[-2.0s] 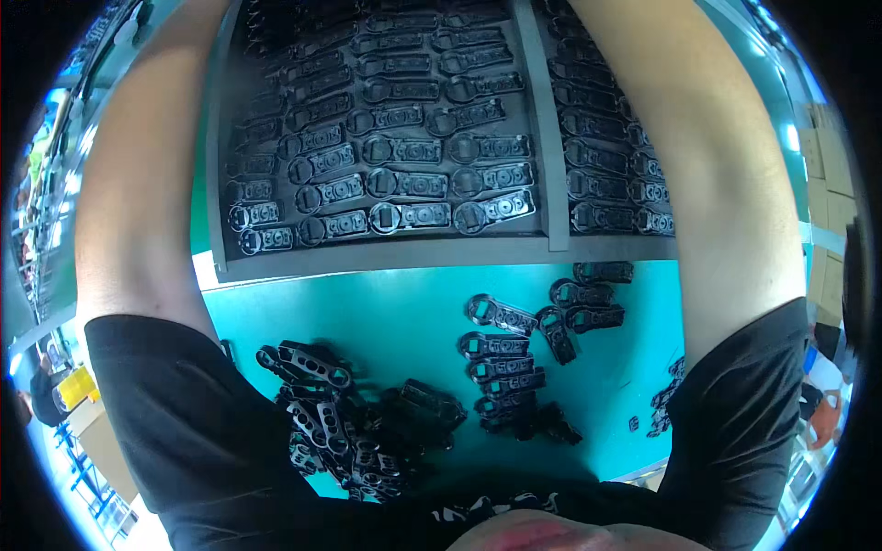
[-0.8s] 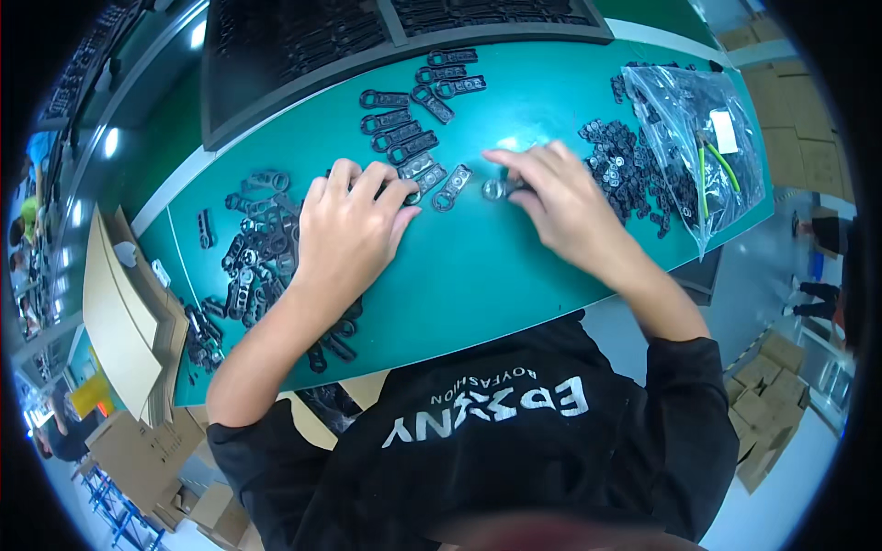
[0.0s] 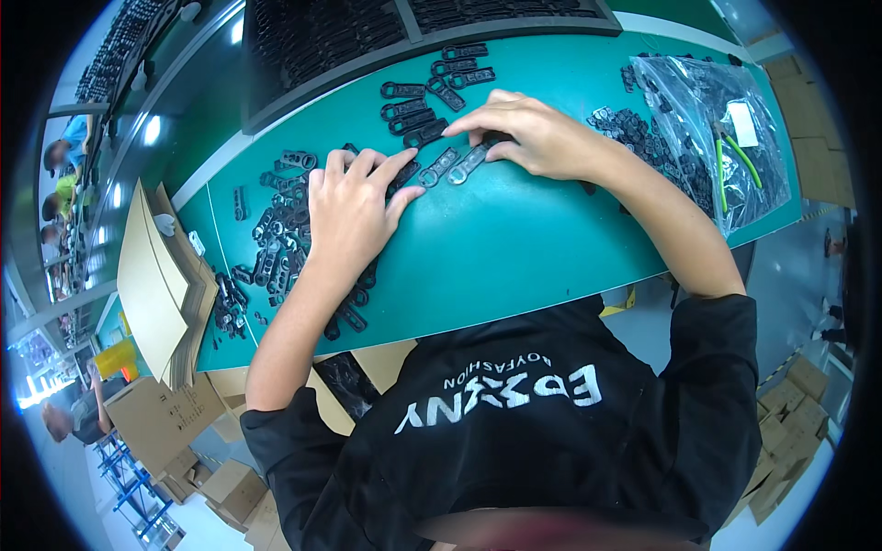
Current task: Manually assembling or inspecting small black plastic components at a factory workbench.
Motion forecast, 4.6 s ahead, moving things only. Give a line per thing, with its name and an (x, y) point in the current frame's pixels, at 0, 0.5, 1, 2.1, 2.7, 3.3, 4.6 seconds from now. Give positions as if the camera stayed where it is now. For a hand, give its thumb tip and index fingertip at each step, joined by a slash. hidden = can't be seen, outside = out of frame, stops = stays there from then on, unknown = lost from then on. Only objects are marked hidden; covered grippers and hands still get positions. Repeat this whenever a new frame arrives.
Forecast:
black ring-ended plastic housing: (493, 138) (518, 122) (522, 126) (532, 115) (558, 122) (554, 44) hidden
black ring-ended plastic housing: (467, 164) (485, 140) (487, 143) (497, 132) (519, 132) (501, 44) hidden
black ring-ended plastic housing: (438, 167) (438, 167) (438, 167) (455, 168) (455, 156) (406, 73) hidden
black ring-ended plastic housing: (425, 132) (436, 190) (431, 200) hidden hidden hidden hidden
left hand: (407, 191)/(401, 164) (424, 201)/(421, 169) (419, 201)/(428, 181) (443, 182)/(436, 156) (424, 170)/(428, 143) (379, 88)/(377, 69) outside
right hand: (492, 158)/(448, 133) (510, 140)/(472, 112) (511, 143)/(475, 114) (522, 129)/(486, 97) (546, 134)/(512, 97) (533, 54)/(491, 11) outside

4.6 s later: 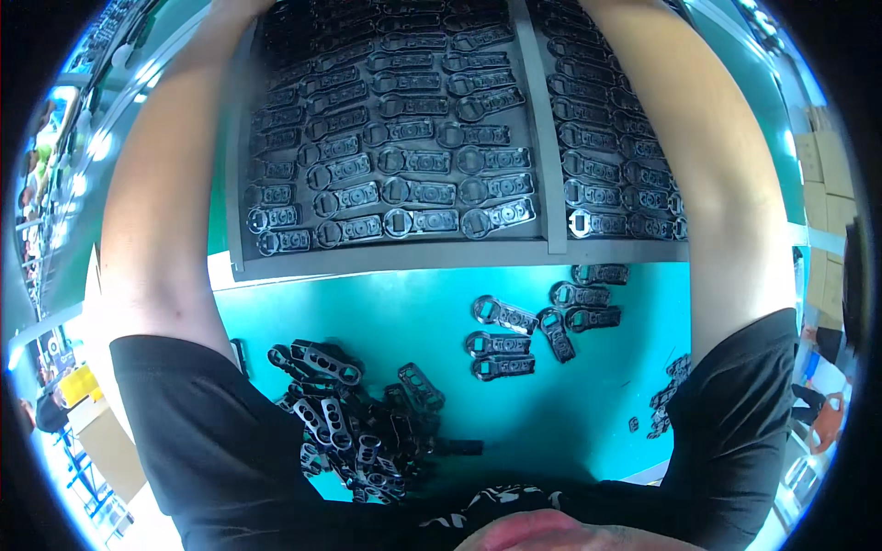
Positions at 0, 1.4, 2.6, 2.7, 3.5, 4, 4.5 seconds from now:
black tray filled with parts: (469, 121) (486, 74) (730, 84) (737, 84) (784, 145) (781, 146) (784, 154)
left hand: outside (256, 36)/(237, 9) outside outside (355, 240)/(386, 196) (307, 272)/(326, 241) (290, 356)/(303, 319)
right hand: outside (724, 140)/(721, 121) (794, 196)/(778, 186) (793, 196)/(779, 186) (774, 188)/(757, 197) (765, 178)/(753, 198) (753, 165)/(770, 185)

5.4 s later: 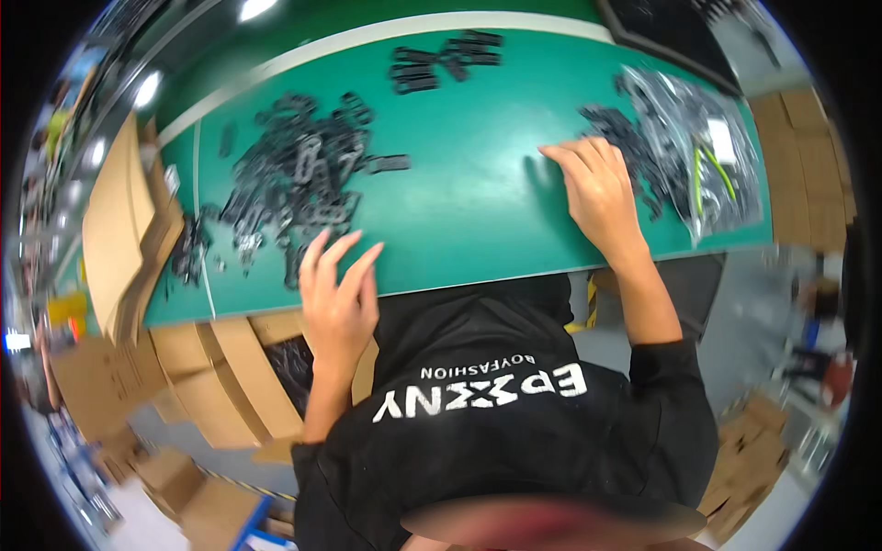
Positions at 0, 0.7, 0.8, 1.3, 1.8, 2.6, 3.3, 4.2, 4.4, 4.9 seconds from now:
black two-compartment tray, mostly empty: (692, 289) (692, 289) (692, 289) (748, 339) (746, 151) outside outside stops
black ring-ended plastic housing: (411, 72) (411, 72) (411, 72) (411, 72) (411, 72) (411, 72) hidden (408, 77) (406, 76) (466, 0)
black ring-ended plastic housing: (453, 66) (453, 66) (453, 66) (453, 66) (453, 66) (453, 66) (453, 66) (436, 62) (437, 59) (511, 3)
left hand: (363, 268)/(373, 245) (461, 260)/(490, 255) (481, 263)/(514, 259) (484, 229)/(526, 224) outside (247, 83)/(232, 66) (398, 104)/(399, 85) (389, 95)/(386, 76) (382, 94)/(381, 77) (447, 7)/outside
right hand: (559, 164)/(542, 149) (641, 280)/(632, 289) (649, 281)/(638, 285) (702, 404)/(700, 392) (738, 339)/(735, 333) (564, 13)/(576, 9) (473, 70)/(460, 38) (441, 79)/(434, 35) (445, 77)/(435, 32) (527, 8)/outside

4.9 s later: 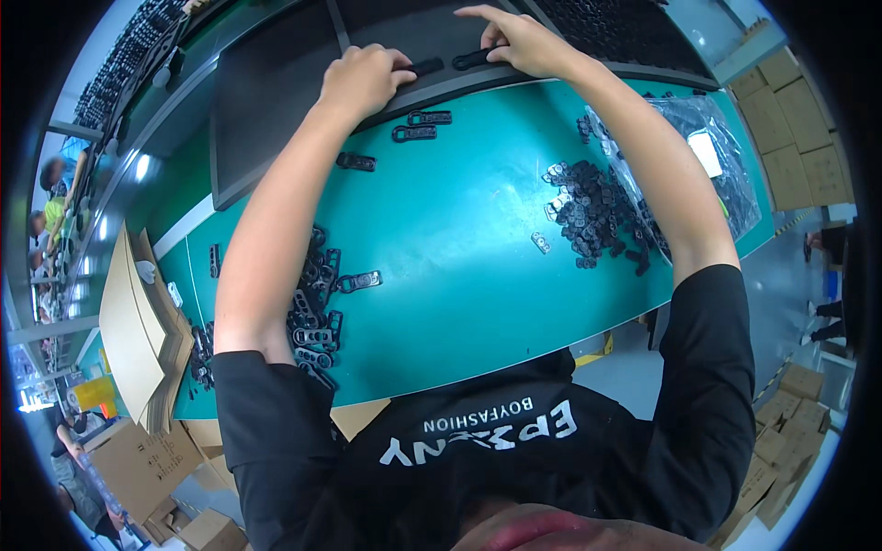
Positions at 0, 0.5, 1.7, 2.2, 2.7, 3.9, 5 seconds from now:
black ring-ended plastic housing: (360, 281) (360, 281) (360, 281) (390, 290) (335, 157) hidden hidden
black ring-ended plastic housing: (423, 66) (424, 78) (388, 93) hidden hidden hidden hidden
black ring-ended plastic housing: (356, 161) (356, 161) (375, 151) (369, 155) (369, 155) (417, 58) hidden
black ring-ended plastic housing: (471, 59) (465, 65) (428, 81) hidden hidden hidden hidden
black ring-ended plastic housing: (430, 117) (430, 117) (460, 138) (456, 132) (462, 126) (463, 52) hidden
left hand: (407, 75)/(399, 62) (403, 82)/(407, 65) (375, 166)/(373, 143) (379, 295)/(376, 276) (340, 159)/(337, 135) (407, 72)/(400, 59) (153, 348)/(81, 341)
right hand: (491, 57)/(459, 14) (489, 52)/(465, 24) (506, 171)/(476, 138) (540, 246)/(533, 202) (465, 136)/(451, 97) (475, 48)/(472, 37) (619, 97)/outside

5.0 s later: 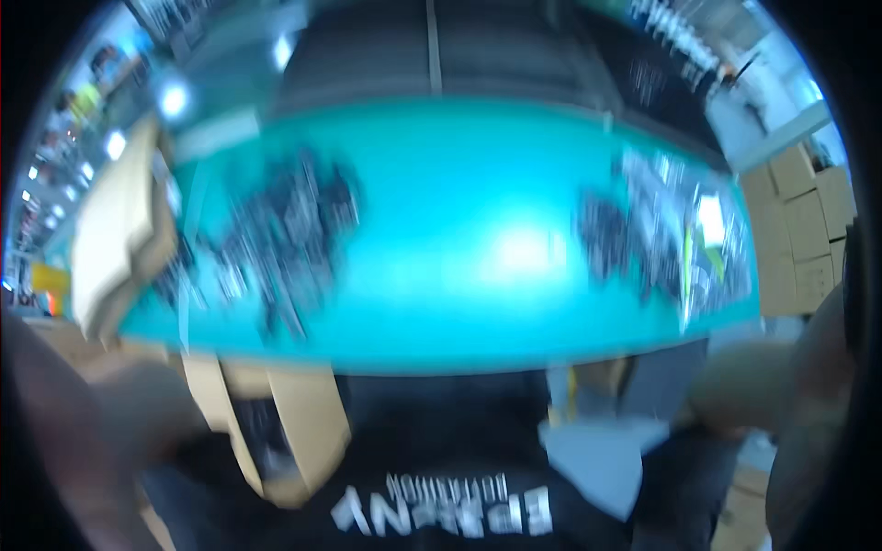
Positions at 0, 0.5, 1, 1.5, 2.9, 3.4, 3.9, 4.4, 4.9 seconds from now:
small black button insert: hidden hidden hidden (545, 270) (520, 304) (528, 319) (452, 325) stops

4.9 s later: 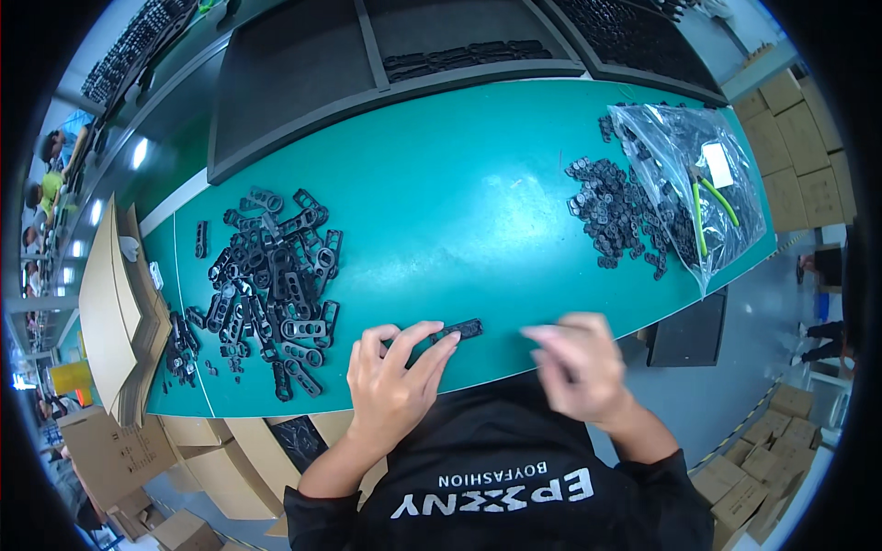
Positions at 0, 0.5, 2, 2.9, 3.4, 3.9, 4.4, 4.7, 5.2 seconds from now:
smartphone in blue case: hidden hidden (618, 405) (765, 105) hidden hidden hidden hidden hidden
black ring-ended plastic housing: (459, 332) (455, 329) (456, 325) (457, 286) (457, 286) (457, 286) (441, 258) (413, 201) (410, 202)
small black button insert: (470, 328) (462, 327) (467, 322) (468, 284) (468, 284) (468, 284) (447, 256) (424, 197) (421, 197)
left hand: (440, 349)/(449, 335) (428, 343)/(436, 333) (428, 334)/(437, 323) (428, 335)/(435, 325) (429, 335)/(443, 313) (422, 338)/(420, 308) (422, 275)/(431, 240) (373, 229)/(373, 194) (319, 285)/(312, 261)
right hand: (551, 348)/(544, 331) (563, 400)/(566, 393) (642, 409)/(606, 374) (810, 193)/(762, 85) unknown

